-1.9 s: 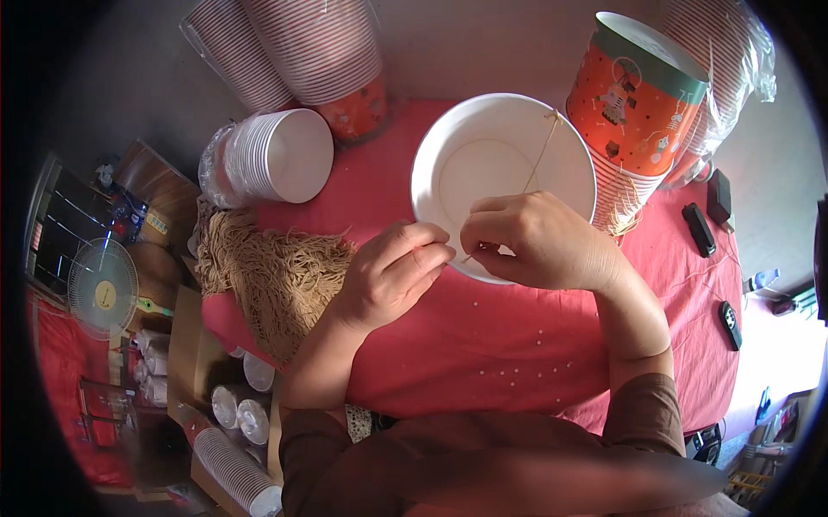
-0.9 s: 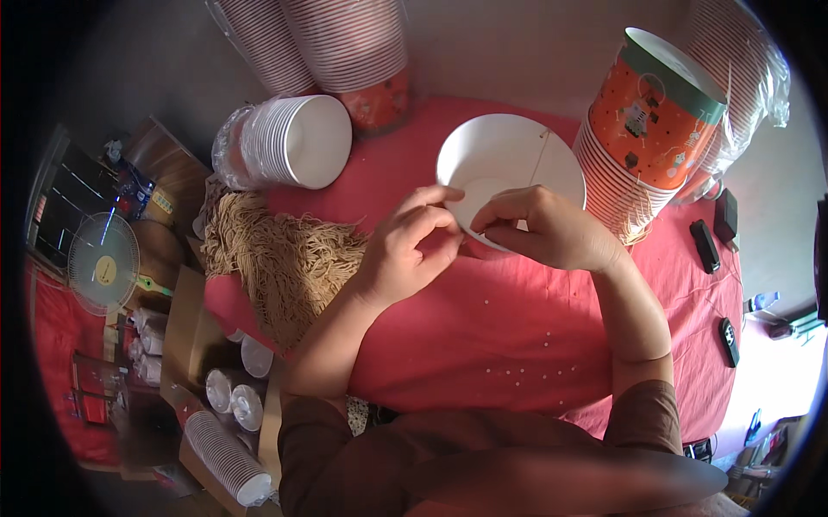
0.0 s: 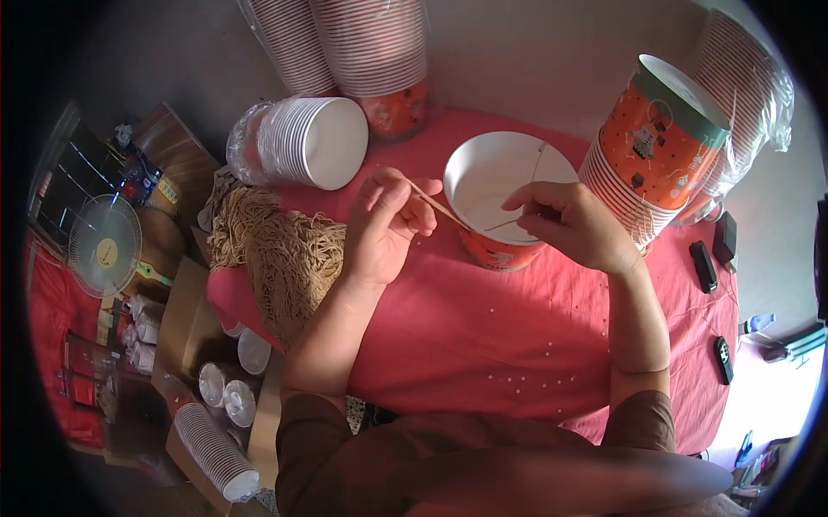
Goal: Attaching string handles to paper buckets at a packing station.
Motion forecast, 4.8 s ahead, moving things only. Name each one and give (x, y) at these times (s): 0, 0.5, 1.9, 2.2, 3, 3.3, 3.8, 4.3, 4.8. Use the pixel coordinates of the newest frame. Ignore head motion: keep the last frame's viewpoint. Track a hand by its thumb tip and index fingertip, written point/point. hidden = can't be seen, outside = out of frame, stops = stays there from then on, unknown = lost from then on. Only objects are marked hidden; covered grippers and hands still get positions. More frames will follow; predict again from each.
orange paper bucket with white interior: (507, 196) (496, 204) (496, 220) (495, 220) (499, 220) stops
tan string: (498, 225) (512, 202) (460, 225) (460, 221) (457, 226) stops
left hand: (402, 186)/(408, 180) (412, 184)/(422, 174) (430, 211)/(444, 212) (439, 220)/(453, 218) (445, 232)/(453, 229) (455, 240)/(457, 232) (450, 236)/(451, 230) (457, 244)/(453, 232) (450, 235)/(450, 226)
right hand: (528, 223)/(514, 213) (493, 269)/(483, 254) (471, 238)/(470, 221) (481, 222)/(480, 215) (471, 233)/(470, 224) (471, 236)/(470, 225) (472, 236)/(474, 227) (470, 238)/(473, 229) (468, 232)/(464, 231)

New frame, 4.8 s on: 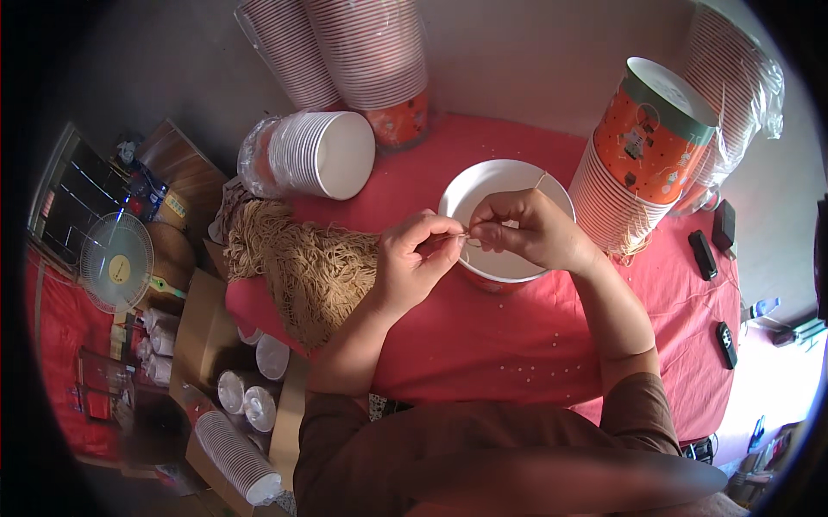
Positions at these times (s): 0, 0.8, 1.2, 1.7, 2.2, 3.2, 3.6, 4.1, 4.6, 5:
tan string: (467, 237) (460, 235) (457, 241) (463, 240) (464, 228) (471, 234) (463, 234) (500, 198) (510, 194) (510, 192)
left hand: (459, 239)/(459, 231) (444, 228)/(450, 226) (440, 228)/(449, 228) (442, 231)/(451, 228) (435, 218)/(439, 219) (466, 241)/(464, 231) (454, 238)/(452, 233) (451, 246)/(448, 240) (453, 255)/(449, 249) (452, 252)/(448, 248)
right hand: (475, 236)/(472, 235) (465, 249)/(470, 228) (470, 242)/(461, 228) (474, 237)/(470, 227) (488, 233)/(487, 226) (486, 242)/(486, 228) (482, 240)/(481, 226) (547, 164)/(553, 160) (559, 152)/(563, 151) (562, 150)/(565, 148)

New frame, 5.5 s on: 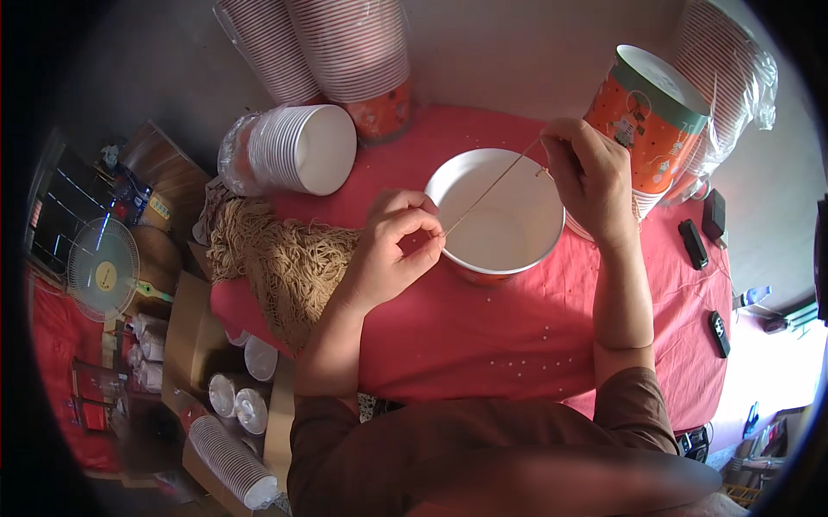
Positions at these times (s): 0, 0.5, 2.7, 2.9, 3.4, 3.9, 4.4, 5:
orange paper bucket with white interior: (494, 215) (494, 215) (652, 83) (648, 102) (643, 116) stops
left hand: (441, 242)/(435, 237) (435, 246)/(438, 240) (425, 205)/(429, 203) (427, 205)/(429, 204) (428, 208)/(430, 208) (390, 188)/(391, 182) (310, 178)/(301, 176) (309, 187)/(303, 190)
right hand: (546, 138)/(553, 139) (553, 136)/(554, 133) (714, 37)/(711, 61) (700, 56)/(700, 88) (688, 73)/(686, 94) (699, 76)/(689, 72) (557, 168)/(550, 145) (443, 270)/(446, 262)

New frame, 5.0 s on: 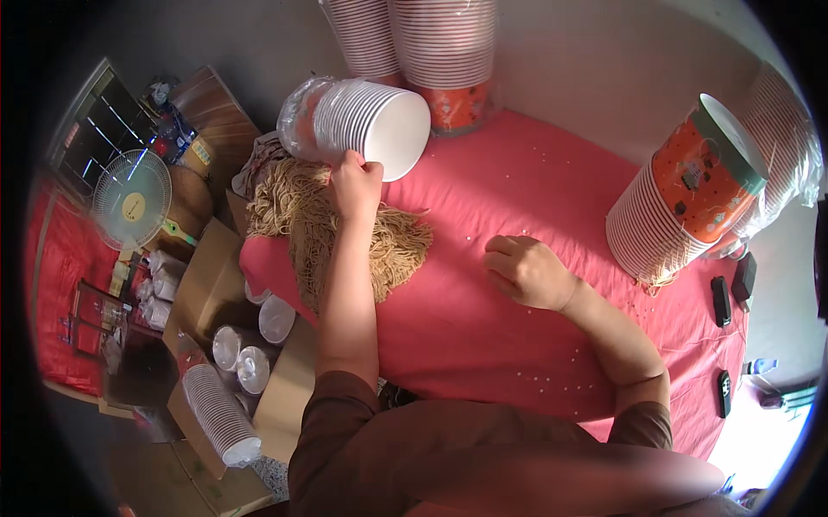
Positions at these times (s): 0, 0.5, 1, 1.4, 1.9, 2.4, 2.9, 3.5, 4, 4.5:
orange paper bucket with white interior: (396, 134) (412, 150) (428, 159) (481, 168) (522, 182) (526, 193) (526, 193) (527, 193) (544, 201) (543, 202)
short bucket stack in plastic sleeve: (344, 123) (349, 126) (352, 124) (368, 133) stops
left hand: (370, 162)/(363, 164) (382, 174)/(374, 177) (399, 179)/(386, 144) (431, 185)/(425, 145) (462, 199)/(461, 171) (409, 210)/(408, 209) (418, 210)/(416, 204) (472, 230)/(469, 226) (484, 229)/(481, 224) (492, 226)/(487, 218)
right hand: (493, 274)/(497, 267) (492, 283)/(496, 277) (491, 284)/(495, 278) (506, 250)/(508, 217) (544, 229)/(531, 220) (534, 235)/(545, 221) (533, 235)/(545, 221) (532, 236)/(545, 221) (533, 247)/(550, 236) (533, 216)/(536, 213)

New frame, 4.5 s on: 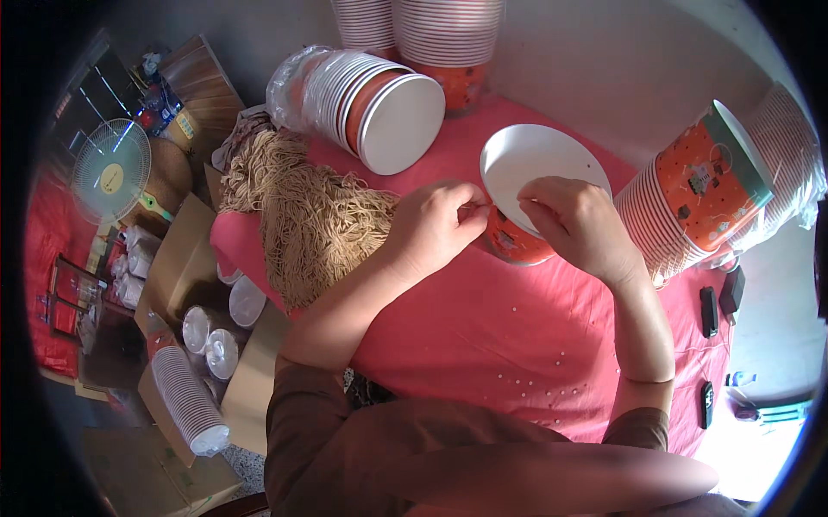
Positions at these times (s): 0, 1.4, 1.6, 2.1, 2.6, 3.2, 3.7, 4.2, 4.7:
orange paper bucket with white interior: (541, 190) (547, 197) (547, 197) (547, 197) (547, 197) (549, 202) stops
tan string: (492, 204) (564, 196) (555, 209) (542, 233) (538, 237) (531, 240) (524, 225) (530, 245) (523, 249)
left hand: (482, 212)/(477, 204) (475, 209)/(472, 200) (473, 204)/(474, 200) (477, 220)/(494, 218) (479, 202)/(479, 194) (446, 192)/(458, 178) (485, 214)/(502, 203) (500, 228)/(501, 223) (491, 213)/(498, 214)
right hand: (530, 205)/(533, 202) (701, 177)/(694, 168) (772, 220)/(770, 207) (620, 270)/(618, 261) (550, 250)/(554, 243) (547, 253)/(545, 250) (545, 239)/(541, 230) (544, 221)/(538, 207) (526, 240)/(531, 221)

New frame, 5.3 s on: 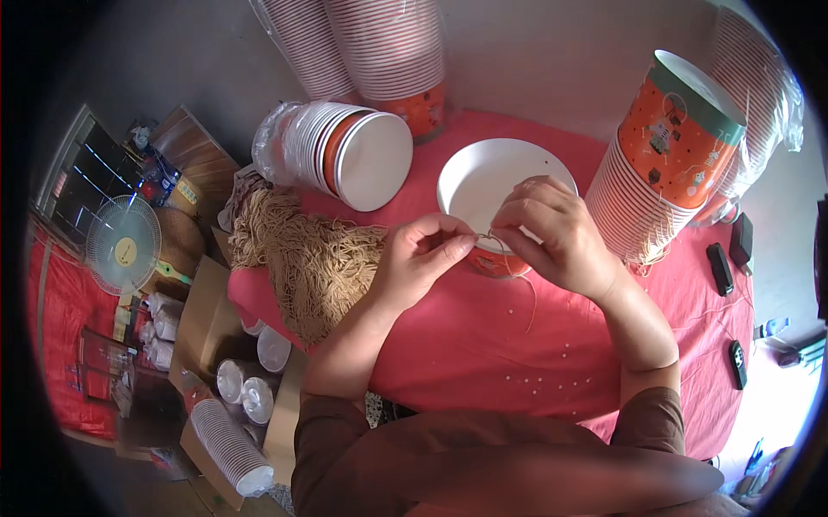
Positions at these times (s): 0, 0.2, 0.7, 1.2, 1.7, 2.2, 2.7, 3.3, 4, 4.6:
tan string: (499, 253) (503, 271) (503, 273) (501, 278) (501, 276) (497, 276) (528, 318) (527, 299) (505, 273) (482, 229)
left hand: (464, 241)/(469, 233) (467, 243)/(474, 239) (477, 253)/(476, 242) (475, 247)/(473, 241) (475, 248)/(474, 241) (469, 250)/(467, 246) (459, 239)/(463, 236) (459, 235)/(466, 234) stops
right hand: (502, 235)/(509, 223) (494, 244)/(499, 233) (490, 249)/(495, 234) (491, 246)/(489, 236) (488, 242)/(495, 243) (485, 248)/(492, 237) (476, 258)/(471, 237) (485, 252)/(480, 234) (496, 236)/(497, 228) (508, 234)/(503, 220)

